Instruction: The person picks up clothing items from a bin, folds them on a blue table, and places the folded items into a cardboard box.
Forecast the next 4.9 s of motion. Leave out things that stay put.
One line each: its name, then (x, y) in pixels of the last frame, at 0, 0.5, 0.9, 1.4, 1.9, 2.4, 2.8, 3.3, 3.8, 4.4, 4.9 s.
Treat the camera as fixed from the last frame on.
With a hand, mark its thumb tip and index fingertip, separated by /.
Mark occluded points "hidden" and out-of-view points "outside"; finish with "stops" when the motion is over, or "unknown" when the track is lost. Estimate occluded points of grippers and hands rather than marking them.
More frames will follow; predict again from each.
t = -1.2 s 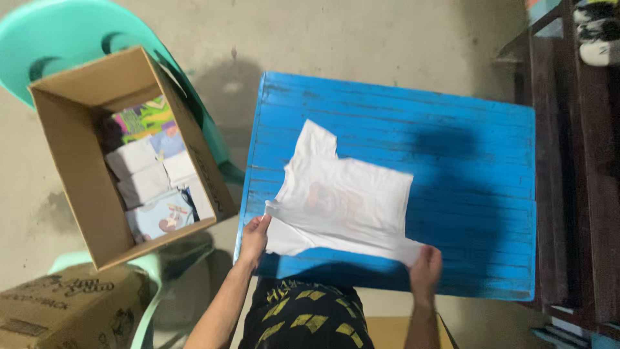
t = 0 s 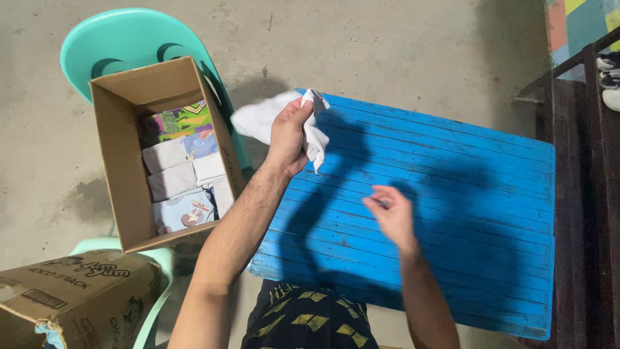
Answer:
small white T-shirt with bear print: (286, 118) (343, 186) (342, 184) (353, 204) (333, 209) (333, 210) (336, 211) (337, 227) (352, 181) (346, 202) (349, 213)
left hand: (308, 103)/(316, 102) (336, 125)/(339, 111) (296, 115)/(300, 106) (288, 156)/(290, 156) (276, 198)/(274, 199) (276, 201)/(271, 200) (275, 198)/(271, 198) (247, 198)/(248, 187) (278, 103)/(277, 97) (283, 230)/(273, 227) (302, 229)/(299, 210)
right hand: (367, 201)/(374, 187) (356, 197)/(357, 188) (417, 228)/(416, 221) (429, 245)/(420, 243) (399, 235)/(403, 238) (387, 233)/(396, 237) (408, 229)/(408, 229) (471, 281)/(476, 269) (468, 191)/(472, 185) (397, 258)/(400, 257) (391, 269)/(402, 263)

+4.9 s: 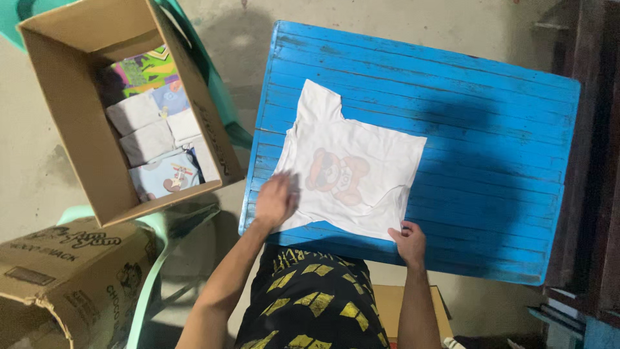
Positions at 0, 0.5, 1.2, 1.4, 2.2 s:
left hand: (293, 195)/(290, 175) (309, 189)/(299, 169) (321, 148)/(325, 129) (319, 107)/(305, 85) (313, 128)/(303, 111)
right hand: (389, 229)/(401, 222) (406, 227)/(413, 231) (422, 154)/(430, 154) (422, 145)/(432, 147) (417, 144)/(425, 147)

